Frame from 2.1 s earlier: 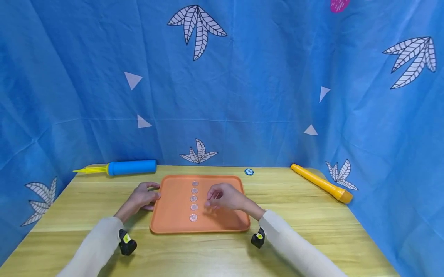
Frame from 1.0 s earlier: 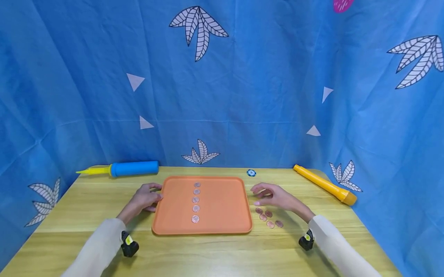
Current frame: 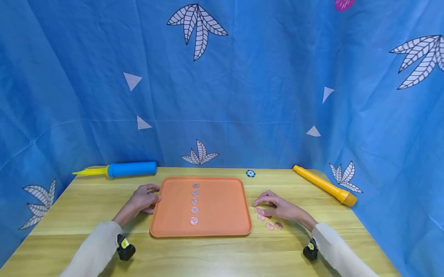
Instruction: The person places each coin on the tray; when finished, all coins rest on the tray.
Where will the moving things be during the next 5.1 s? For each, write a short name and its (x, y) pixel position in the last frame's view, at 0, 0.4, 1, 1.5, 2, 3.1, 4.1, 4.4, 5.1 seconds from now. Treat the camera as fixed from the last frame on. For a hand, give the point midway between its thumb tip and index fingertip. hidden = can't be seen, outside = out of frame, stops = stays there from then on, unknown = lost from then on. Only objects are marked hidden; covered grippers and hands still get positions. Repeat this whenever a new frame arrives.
copper-colored coin: (258, 211) (258, 206) (263, 200) (256, 197) (238, 193) (208, 186) stops
right hand: (258, 208) (259, 205) (263, 197) (256, 193) (241, 190) (211, 183) (211, 183) (219, 179) (235, 176)

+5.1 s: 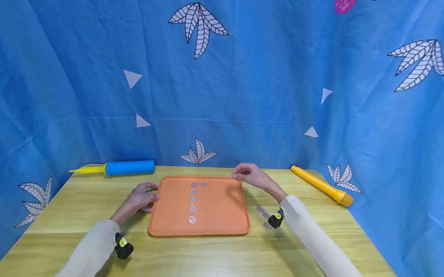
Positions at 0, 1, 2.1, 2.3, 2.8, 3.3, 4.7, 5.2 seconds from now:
copper-colored coin: (260, 209) (260, 209) (260, 207) (259, 205) (259, 202) (260, 202) (247, 191) (228, 192)
right hand: (234, 175) (257, 193) (261, 204) (261, 203) (260, 203) (261, 203) (248, 189) (230, 189)

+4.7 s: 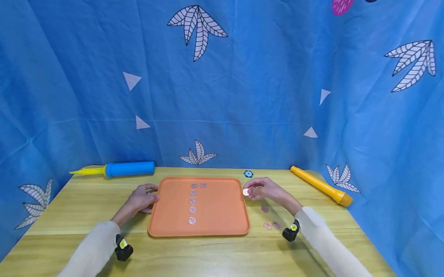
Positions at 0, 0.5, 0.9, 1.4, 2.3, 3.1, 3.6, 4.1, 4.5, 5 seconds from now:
copper-colored coin: (246, 192) (228, 193) (218, 192) (209, 192) (203, 193) stops
right hand: (248, 190) (230, 190) (221, 190) (211, 191) (207, 192) (214, 185) (230, 182) (249, 185) (260, 192) (264, 201)

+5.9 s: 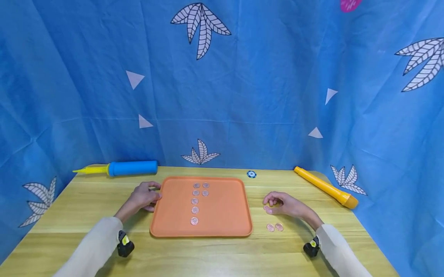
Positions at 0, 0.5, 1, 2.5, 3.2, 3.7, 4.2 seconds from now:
copper-colored coin: (266, 209) (268, 208) (268, 206) (230, 196) (213, 201) (207, 200) (205, 201)
right hand: (267, 207) (268, 207) (268, 205) (232, 193) (216, 198) (211, 198) (211, 199)

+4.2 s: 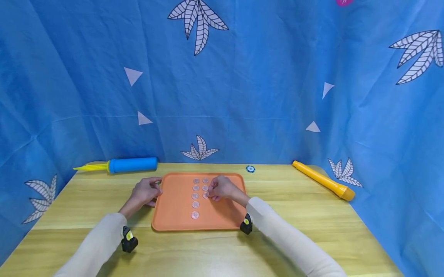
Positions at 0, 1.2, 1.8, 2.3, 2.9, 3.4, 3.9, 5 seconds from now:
copper-colored coin: (269, 220) (269, 220) (269, 220) (269, 220) (268, 215) (262, 204) (262, 204) (251, 191)
right hand: (211, 194) (235, 187) (254, 190) (266, 204) (266, 210) (265, 203) (262, 203) (252, 189)

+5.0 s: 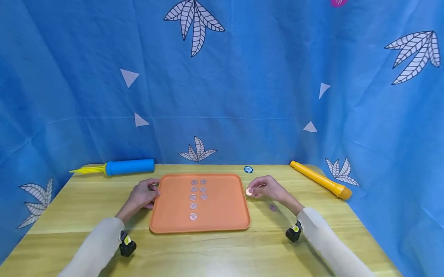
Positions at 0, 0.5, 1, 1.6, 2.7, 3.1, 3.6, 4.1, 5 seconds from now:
copper-colored coin: (249, 192) (234, 192) (221, 195) (214, 200) (204, 205) stops
right hand: (250, 189) (236, 190) (223, 193) (217, 197) (206, 202) (208, 202) (210, 198) (223, 192) (255, 191)

